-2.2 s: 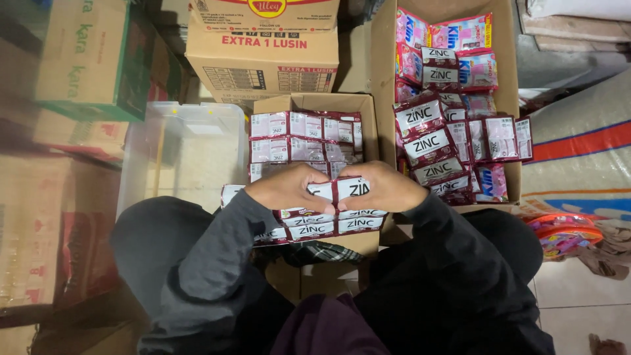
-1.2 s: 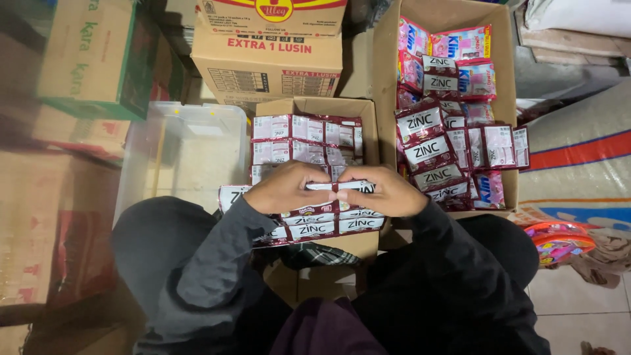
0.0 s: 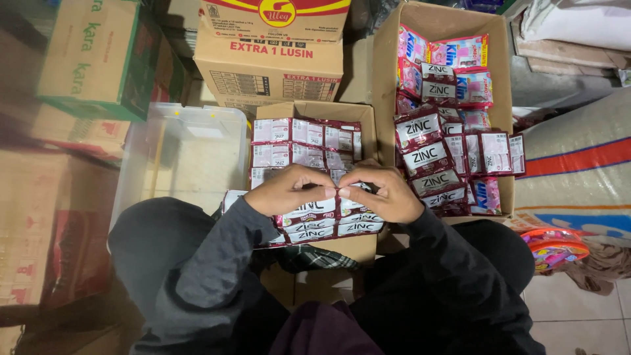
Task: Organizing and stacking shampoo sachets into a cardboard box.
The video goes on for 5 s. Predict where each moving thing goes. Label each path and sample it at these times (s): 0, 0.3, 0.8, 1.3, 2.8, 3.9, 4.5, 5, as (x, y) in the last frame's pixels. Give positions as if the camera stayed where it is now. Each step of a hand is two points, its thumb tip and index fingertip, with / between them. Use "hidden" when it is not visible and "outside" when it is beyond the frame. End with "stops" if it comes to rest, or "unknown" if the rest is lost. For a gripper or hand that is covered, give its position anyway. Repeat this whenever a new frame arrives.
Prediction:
left hand: (328, 192)/(340, 193) (328, 196)/(336, 190) (327, 206)/(321, 167) (325, 205)/(316, 205) (330, 217)/(316, 218) (327, 208)/(336, 211) (325, 208)/(333, 212) (327, 204)/(339, 210)
right hand: (342, 193)/(336, 190) (344, 206)/(335, 169) (349, 195)/(340, 179) (348, 209)/(337, 179) (352, 211)/(351, 208) (352, 201)/(340, 200) (348, 206)/(343, 210) (350, 202)/(337, 204)

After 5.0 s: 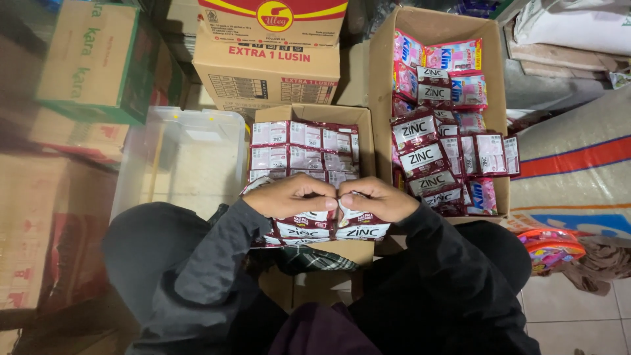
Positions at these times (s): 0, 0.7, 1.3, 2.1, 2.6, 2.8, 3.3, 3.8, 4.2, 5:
maroon and white Zinc shampoo sachet sheet: (312, 209) (306, 203) (307, 200) (311, 176) (312, 178) (312, 180) (308, 191) stops
left hand: (326, 203)/(338, 209) (312, 174)/(310, 159) (323, 234)/(320, 200) (325, 170)/(337, 159) (332, 172)/(337, 171) (331, 175)/(336, 177) (326, 176)/(339, 168) (326, 199)/(326, 178) (327, 197)/(322, 184) (328, 190)/(324, 195)
right hand: (349, 201)/(335, 203) (343, 183)/(345, 160) (340, 225)/(341, 208) (367, 185)/(361, 157) (348, 184)/(336, 169) (349, 186)/(338, 172) (344, 186)/(329, 178) (347, 199)/(333, 183) (346, 196)/(334, 184) (344, 205)/(337, 196)

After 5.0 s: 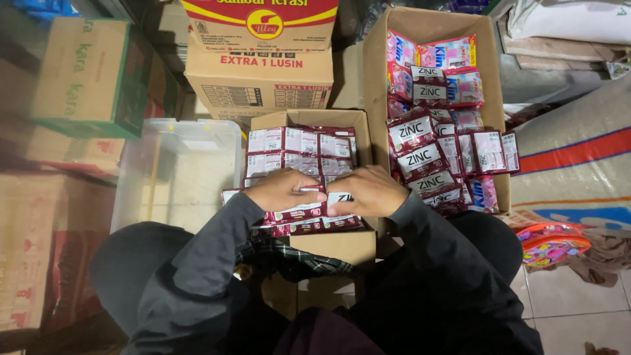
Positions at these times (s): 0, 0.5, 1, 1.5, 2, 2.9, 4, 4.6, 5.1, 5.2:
maroon and white Zinc shampoo sachet sheet: (302, 200) (302, 197) (298, 192) (297, 190) (300, 191) (299, 189) (299, 192) (298, 186) (293, 182) (296, 177)
left hand: (321, 194)/(319, 200) (315, 200)/(311, 196) (310, 197)/(308, 180) (325, 201)/(315, 151) (324, 192)/(327, 182) (314, 186)/(326, 170) (319, 195)/(310, 194) (312, 181)/(309, 166) (319, 187)/(314, 138) (314, 184)/(314, 158)
right hand: (338, 209)/(331, 200) (339, 203)/(328, 196) (333, 203)/(331, 186) (333, 185)/(339, 181) (339, 189)/(332, 184) (331, 186)/(330, 173) (336, 190)/(329, 185) (328, 192)/(326, 160) (334, 174)/(333, 169) (337, 170)/(335, 164)

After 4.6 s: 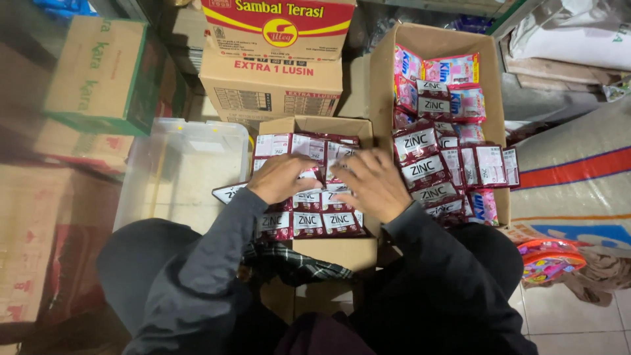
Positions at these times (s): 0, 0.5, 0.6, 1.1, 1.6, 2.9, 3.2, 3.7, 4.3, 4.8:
left hand: (317, 187)/(314, 172) (325, 192)/(322, 146) (319, 190)/(320, 165) (322, 202)/(321, 196) (313, 195)/(322, 191) (326, 199)/(328, 184) (328, 199)/(327, 189) (324, 188)/(329, 192) (320, 180)/(316, 186) (320, 202)/(313, 191)
right hand: (332, 198)/(332, 167) (339, 181)/(339, 176) (344, 177)/(342, 171) (342, 211)/(333, 193) (341, 206)/(334, 194) (347, 200)/(345, 190) (347, 200)/(336, 185) (343, 197)/(331, 189) (343, 195)/(345, 184) (345, 199)/(329, 180)

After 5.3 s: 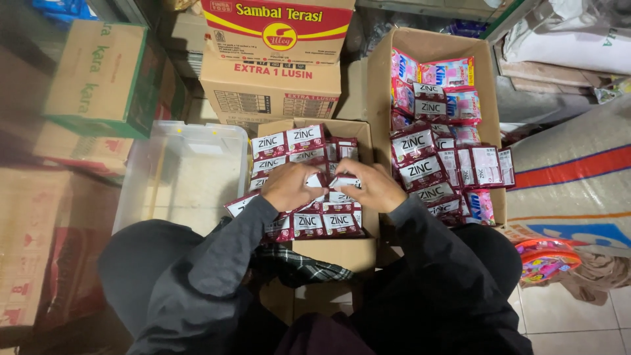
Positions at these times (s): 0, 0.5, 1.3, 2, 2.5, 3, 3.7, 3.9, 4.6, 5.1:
maroon and white Zinc shampoo sachet sheet: (304, 186) (304, 187) (306, 186) (306, 184) (303, 177) (312, 205) (306, 204) (306, 205) stops
left hand: (321, 192)/(312, 189) (320, 197)/(322, 184) (326, 191)/(326, 184) (318, 189)/(308, 186) (318, 161)/(310, 140) (323, 162)/(337, 140) (322, 195)/(328, 192) (322, 193)/(329, 194) (320, 189)/(324, 191) (328, 222)/(322, 198)
right hand: (340, 190)/(336, 175) (338, 197)/(337, 178) (338, 190)/(330, 181) (339, 185)/(335, 150) (341, 176)/(338, 157) (357, 188)/(349, 173) (342, 200)/(331, 188) (338, 201)/(333, 194) (345, 210)/(337, 194) (349, 215)/(335, 195)

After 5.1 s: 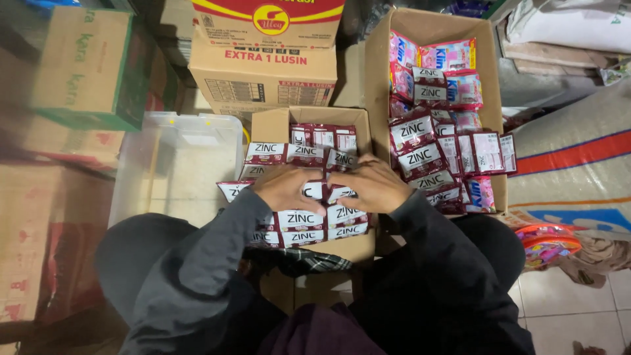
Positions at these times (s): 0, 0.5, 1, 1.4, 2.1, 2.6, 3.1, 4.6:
left hand: (323, 209)/(317, 185) (318, 210)/(309, 199) (316, 200)/(313, 200) (316, 204)/(315, 205) (323, 203)/(317, 205) (320, 215)/(307, 211) (325, 212)/(314, 211) (324, 200)/(327, 190)
right hand: (346, 202)/(331, 182) (334, 209)/(336, 202) (334, 206)/(325, 201) (333, 210)/(325, 203) (334, 205)/(328, 203) (336, 213)/(335, 203) (333, 211)/(331, 208) (344, 201)/(334, 182)

